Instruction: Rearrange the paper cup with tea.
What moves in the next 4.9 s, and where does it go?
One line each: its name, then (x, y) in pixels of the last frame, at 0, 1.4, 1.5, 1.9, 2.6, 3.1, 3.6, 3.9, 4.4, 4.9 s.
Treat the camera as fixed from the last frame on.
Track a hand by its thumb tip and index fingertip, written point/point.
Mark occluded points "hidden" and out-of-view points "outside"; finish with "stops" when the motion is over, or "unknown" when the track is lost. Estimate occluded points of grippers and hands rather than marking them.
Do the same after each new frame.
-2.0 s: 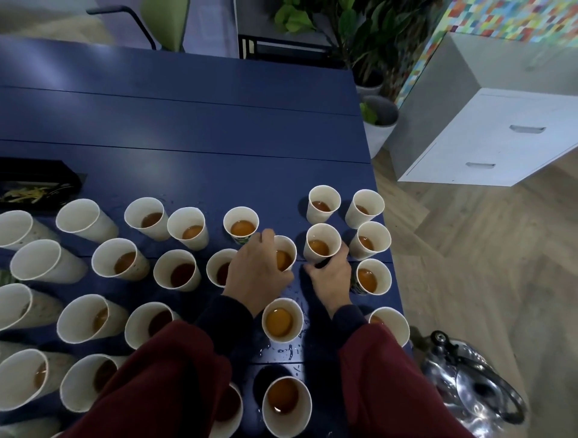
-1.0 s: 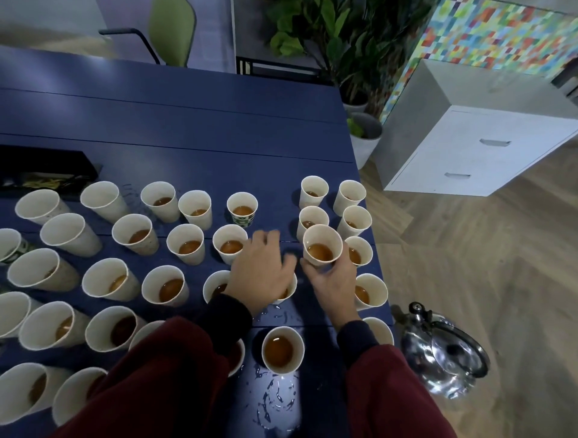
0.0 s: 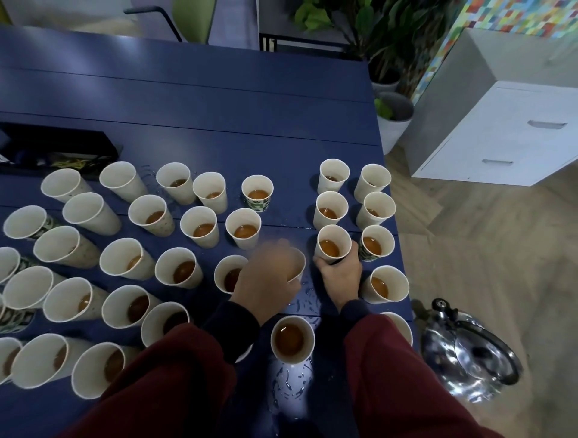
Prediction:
white paper cup with tea: (293, 264) (303, 260) (305, 260) (306, 260) (308, 238) (330, 269) (331, 288) (337, 286) stops
orange and blue paper cup with tea: (293, 340) (293, 340) (293, 340) (293, 340) (293, 340) (293, 340) (299, 341) (303, 341) (296, 316) (327, 347)
left hand: (302, 273)/(290, 249) (311, 268)/(298, 236) (312, 267)/(300, 236) (314, 269)/(301, 237) (314, 248)/(302, 222) (332, 291)/(304, 239) (308, 370)/(303, 308) (308, 360)/(304, 313) (308, 332)/(290, 307) (332, 361)/(297, 305)
right hand: (315, 257)/(337, 243) (395, 243)/(401, 254) (394, 245)/(402, 257) (400, 249)/(409, 260) (312, 271)/(323, 233) (305, 284)/(326, 264) (313, 304)/(332, 289) (318, 298)/(341, 285) (322, 339)/(334, 309) (299, 359)/(325, 337)

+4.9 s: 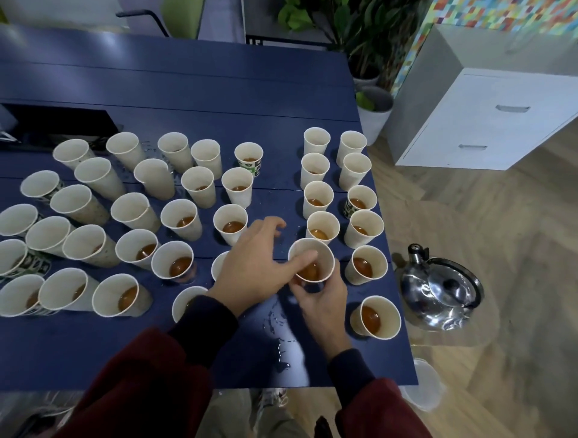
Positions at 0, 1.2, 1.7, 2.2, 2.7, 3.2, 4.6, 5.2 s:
orange and blue paper cup with tea: (312, 262) (325, 271) stops
white paper cup with tea: (221, 266) (245, 289) (290, 332) (316, 328) (319, 327) (319, 328) hidden hidden
green patterned paper cup with tea: (189, 303) (189, 303) (193, 306) (197, 309) (200, 310) (230, 312) (276, 139) (280, 147)
left hand: (314, 255)/(285, 223) (256, 301)/(244, 273) (243, 321)/(215, 284) (216, 323)/(186, 292) (217, 323)/(189, 295) (246, 331)/(224, 301) (255, 152)/(249, 133) (259, 155)/(252, 142)
right hand: (290, 276)/(310, 258) (266, 331)/(295, 303) (271, 339)/(295, 318) (299, 336)/(323, 317) (303, 343)/(329, 319) (271, 360)/(279, 344) (261, 148)/(281, 140) (268, 154)/(284, 147)

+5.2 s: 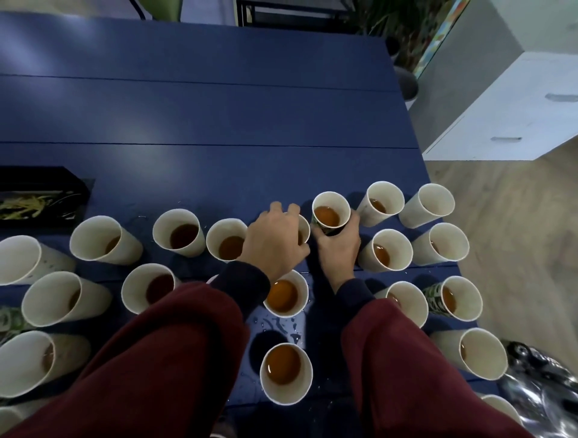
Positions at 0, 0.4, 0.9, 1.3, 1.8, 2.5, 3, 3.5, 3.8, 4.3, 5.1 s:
green patterned paper cup with tea: (299, 230) (298, 224) (325, 234) (332, 257) stops
white paper cup with tea: (284, 294) (284, 294) (284, 294) (284, 294) (293, 289) (296, 279) (333, 323) (348, 320) (345, 318) (342, 309) (343, 312)
white paper cup with tea: (285, 373) (285, 373) (285, 373) (285, 373) (285, 373) (285, 373) (285, 373) (285, 373) (295, 368) (295, 367) (338, 385)
left hand: (309, 239)/(295, 215) (306, 233)/(293, 210) (337, 247)/(318, 213) (324, 240)/(297, 208) (316, 308)/(292, 257) (311, 286)/(294, 256) (357, 337)/(334, 288) (310, 371)/(283, 316) (307, 391)/(292, 330) (304, 384)/(294, 348) (317, 369)/(275, 312)
right hand: (313, 223)/(336, 211) (309, 229)/(336, 211) (288, 280)/(312, 234) (305, 277)/(333, 248) (317, 275)/(338, 256) (321, 287)/(347, 265) (295, 354)/(326, 307) (320, 333)/(346, 314) (321, 330)/(344, 314) (320, 331)/(349, 307) (303, 404)/(335, 378)

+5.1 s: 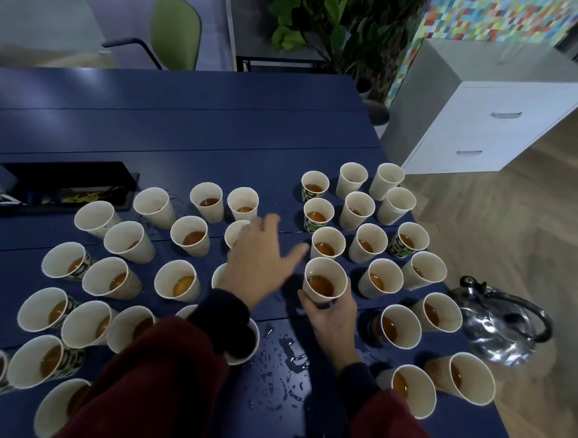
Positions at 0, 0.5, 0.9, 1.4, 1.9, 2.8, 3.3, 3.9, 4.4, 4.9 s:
white paper cup with tea: (324, 280) (336, 288) stops
white paper cup with tea: (237, 234) (249, 235) (249, 235) (258, 229) (309, 289) (349, 335) (350, 341) stops
paper cup with dark tea: (241, 340) (241, 340) (241, 340) (241, 340) (241, 341) (242, 341) (262, 345) (346, 411) (356, 396) (356, 399)
left hand: (306, 245)/(278, 221) (263, 242)/(241, 220) (260, 247)/(249, 218) (265, 238)/(257, 212) (318, 302)/(311, 265) (262, 353)/(236, 328) (274, 359)/(245, 330) (374, 422)/(333, 359) (298, 401)/(276, 375) (300, 377)/(280, 363)
right hand: (300, 292)/(322, 274) (317, 299)/(336, 285) (315, 296)/(336, 283) (309, 311)/(343, 291) (284, 343)/(320, 297) (327, 346)/(348, 333) (326, 366)/(355, 345) (313, 415)/(333, 386) (328, 406)/(352, 381) outside

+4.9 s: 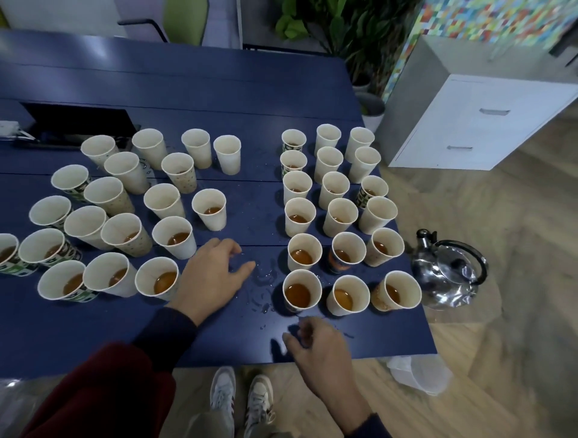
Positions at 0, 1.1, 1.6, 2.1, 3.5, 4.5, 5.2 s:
white paper cup with tea: (228, 154) (230, 152) (241, 161) (245, 148) (257, 136) stops
white paper cup with tea: (198, 147) (198, 147) (198, 147) (198, 147) (214, 131) (255, 160) (252, 158)
speckled paper cup with tea: (180, 172) (180, 172) hidden hidden hidden (185, 159) (193, 135)
left hand: (253, 263)/(239, 254) (209, 140)/(202, 120) (227, 153)/(232, 133) (237, 132)/(234, 124) (215, 132)/(210, 119) (198, 172)/(190, 154) (208, 152)/(197, 137)
right hand: (283, 334)/(294, 329) (215, 147)/(232, 148) (220, 163)/(238, 153) (222, 149)/(235, 133) (236, 159)/(252, 148) (240, 171)/(255, 163) (233, 173)/(255, 168)

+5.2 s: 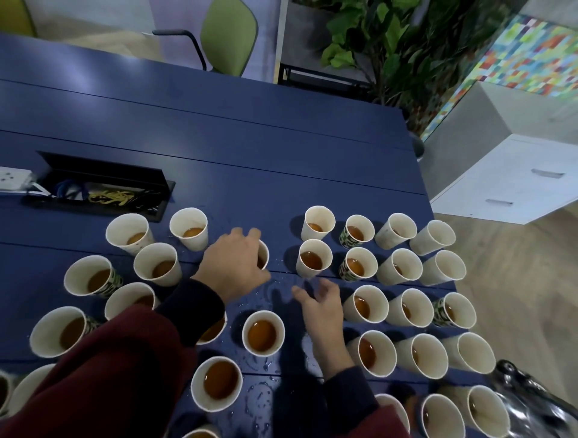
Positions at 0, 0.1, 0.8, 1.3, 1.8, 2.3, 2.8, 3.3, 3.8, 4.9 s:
speckled paper cup with tea: (256, 255) (268, 258) (323, 310) (320, 302) stops
white paper cup with tea: (263, 333) (263, 333) (263, 333) (263, 333) (263, 333) (263, 333) (266, 343) (286, 357) (315, 367) (320, 361)
left hand: (268, 266)/(256, 242) (281, 269)/(268, 244) (292, 307)/(270, 276) (290, 347)/(272, 301) (309, 235)/(297, 246) (311, 231)/(306, 247) (297, 339)/(277, 304) (294, 378)/(282, 334) (232, 351)/(202, 308) (226, 336)/(211, 301)
right hand: (293, 286)/(316, 275) (286, 296)/(308, 272) (300, 324)/(320, 307) (301, 317)/(319, 304) (302, 316)/(320, 305) (304, 317)/(323, 302) (303, 335)/(324, 320) (264, 394)/(293, 344) (286, 382)/(315, 368) (291, 399)/(323, 381)

